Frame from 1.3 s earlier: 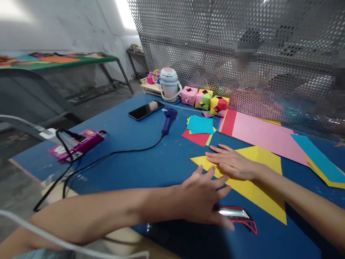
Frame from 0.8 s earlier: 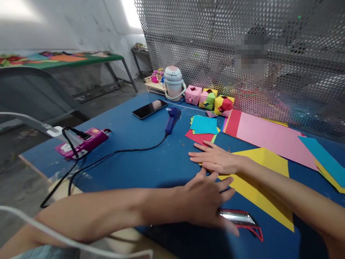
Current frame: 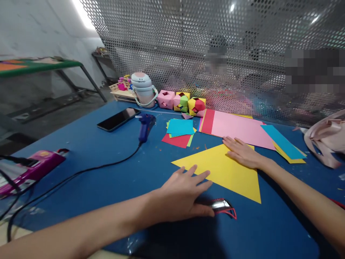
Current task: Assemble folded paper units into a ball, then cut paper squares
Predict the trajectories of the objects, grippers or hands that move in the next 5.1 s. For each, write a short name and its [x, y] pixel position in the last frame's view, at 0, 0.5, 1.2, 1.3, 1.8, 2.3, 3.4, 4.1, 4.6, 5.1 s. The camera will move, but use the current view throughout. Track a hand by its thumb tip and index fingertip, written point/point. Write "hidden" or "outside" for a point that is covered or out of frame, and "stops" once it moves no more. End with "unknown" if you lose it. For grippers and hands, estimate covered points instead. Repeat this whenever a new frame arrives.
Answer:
folded yellow paper sheet: [224, 168] [225, 164] [216, 151] [208, 151] [211, 159] [215, 159] [205, 148] [204, 145] stops
left hand: [213, 216]/[212, 183] [191, 164]/[194, 155] [192, 164]/[200, 157] [190, 164]/[196, 164] [185, 159]/[188, 158] [184, 163]/[192, 160] [181, 150]/[181, 151] [178, 147]/[175, 151] [180, 148]/[178, 149] [180, 148]/[173, 150]
right hand: [225, 154]/[220, 142] [233, 146]/[232, 145] [195, 164]/[193, 168] [191, 167]/[189, 168] [240, 141]/[228, 142] [231, 151]/[230, 137] [227, 153]/[225, 156] [225, 153]/[226, 156] [225, 152]/[228, 158] [225, 155]/[228, 161]

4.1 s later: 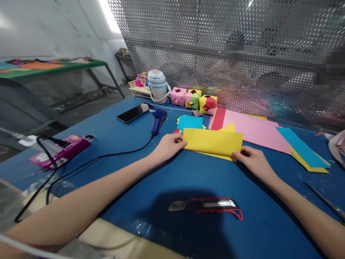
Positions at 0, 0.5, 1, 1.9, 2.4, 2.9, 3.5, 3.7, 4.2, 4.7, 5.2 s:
left hand: [187, 143]/[184, 146] [189, 144]/[187, 145] [189, 144]/[183, 146] [189, 144]/[184, 145] [188, 144]/[184, 144] [188, 144]/[185, 143] [187, 145]/[186, 144] [187, 144]/[187, 145] [188, 144]/[194, 143] [194, 149]/[208, 154] [192, 150]/[205, 154]
right hand: [234, 152]/[235, 156] [234, 152]/[238, 158] [234, 155]/[237, 161] [235, 157]/[240, 163] [235, 159]/[241, 166] [235, 159]/[242, 166] [235, 160]/[242, 165] [235, 160]/[241, 165] [235, 160]/[238, 155] [232, 156]/[210, 153] [236, 158]/[218, 158]

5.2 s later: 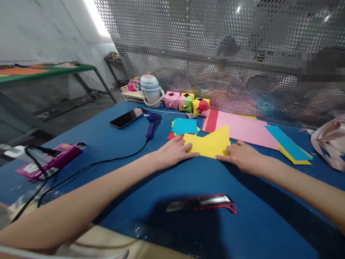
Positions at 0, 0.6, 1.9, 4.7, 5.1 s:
left hand: [187, 152]/[200, 155] [187, 158]/[197, 154] [185, 147]/[185, 146] [184, 147]/[184, 135] [188, 161]/[196, 156]
right hand: [229, 157]/[213, 157] [218, 163]/[208, 154] unknown

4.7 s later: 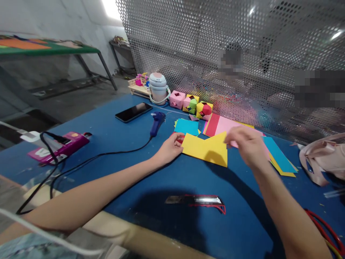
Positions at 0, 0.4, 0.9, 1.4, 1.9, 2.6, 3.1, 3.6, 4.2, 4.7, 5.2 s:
red utility knife: [196, 201] [196, 201] [196, 201] [191, 201] [233, 173] [244, 170] [244, 172] [244, 172] [244, 174] [244, 179] [243, 179]
left hand: [183, 148]/[185, 137] [186, 162]/[193, 158] [181, 154]/[182, 155] [197, 152]/[200, 143] [196, 153]/[199, 143] [195, 150]/[197, 148] [201, 161]/[207, 160] [201, 167]/[209, 165] stops
right hand: [214, 144]/[211, 142] [192, 177]/[190, 157] [224, 180]/[219, 166] [199, 212]/[194, 203] [235, 179]/[228, 172] [244, 172]/[237, 166] [246, 174]/[238, 169] [246, 174]/[238, 169] [246, 176]/[239, 171] [246, 180]/[239, 174] [245, 181]/[238, 174]

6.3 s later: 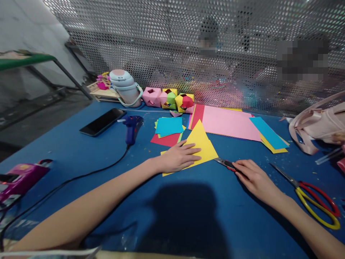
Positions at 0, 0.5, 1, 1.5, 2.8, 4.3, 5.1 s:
red utility knife: [234, 168] [232, 170] [231, 171] [229, 172] [221, 175] [211, 175] [209, 176]
right hand: [238, 173]/[230, 166] [236, 174]/[228, 167] [234, 175]/[225, 167] [232, 176]/[223, 169] [225, 180]/[217, 172] [217, 180]/[207, 173] [213, 182]/[204, 175]

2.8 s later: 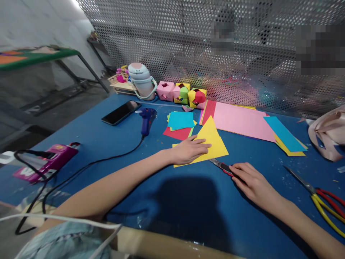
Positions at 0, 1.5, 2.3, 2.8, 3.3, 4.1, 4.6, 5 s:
red utility knife: [230, 172] [221, 171] [219, 172] [217, 172] [214, 172] [210, 172] [207, 172] [206, 173]
right hand: [234, 177]/[226, 169] [226, 177]/[217, 169] [222, 177]/[213, 170] [220, 177]/[212, 171] [217, 178]/[209, 171] [211, 178]/[203, 172] [208, 178]/[200, 173] [208, 178]/[200, 173]

